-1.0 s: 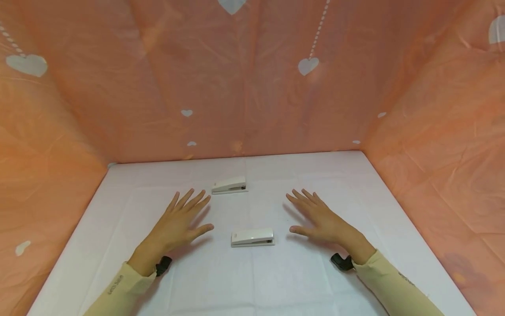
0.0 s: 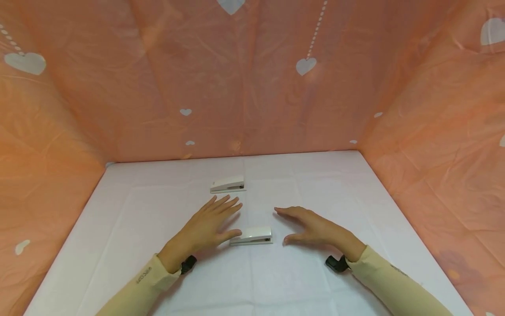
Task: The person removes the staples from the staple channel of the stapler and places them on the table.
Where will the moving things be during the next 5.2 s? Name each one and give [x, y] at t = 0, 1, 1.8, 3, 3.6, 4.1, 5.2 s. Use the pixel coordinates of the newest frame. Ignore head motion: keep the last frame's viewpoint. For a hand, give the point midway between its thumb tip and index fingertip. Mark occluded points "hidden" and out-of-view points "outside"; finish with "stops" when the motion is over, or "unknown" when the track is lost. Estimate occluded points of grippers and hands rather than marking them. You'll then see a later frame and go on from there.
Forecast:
white stapler: [252, 236] [252, 236] [263, 233] [266, 233] [258, 232] [254, 234] [249, 236]
left hand: [238, 219] [258, 230] [263, 235] [264, 234] [257, 227] [246, 224] [226, 224]
right hand: [277, 227] [272, 238] stops

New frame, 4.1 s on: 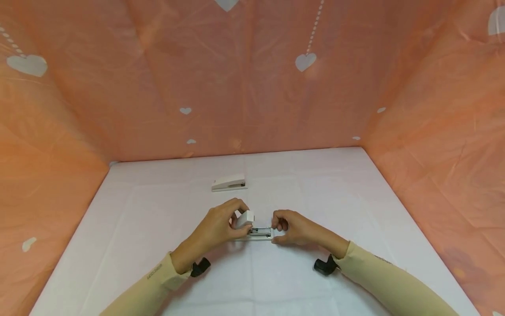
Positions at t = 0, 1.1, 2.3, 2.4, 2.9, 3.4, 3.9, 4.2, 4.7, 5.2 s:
left hand: [246, 222] [226, 222] [206, 229] [206, 230] [212, 223] [230, 225] [243, 232] [249, 234] stops

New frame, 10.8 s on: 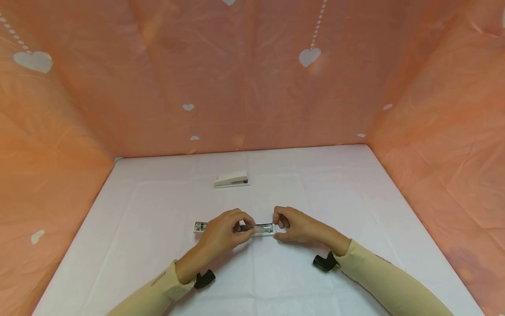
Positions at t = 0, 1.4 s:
white stapler: [257, 232] [246, 230]
strip of silver staples: [259, 228] [250, 250]
left hand: [252, 231] [241, 252]

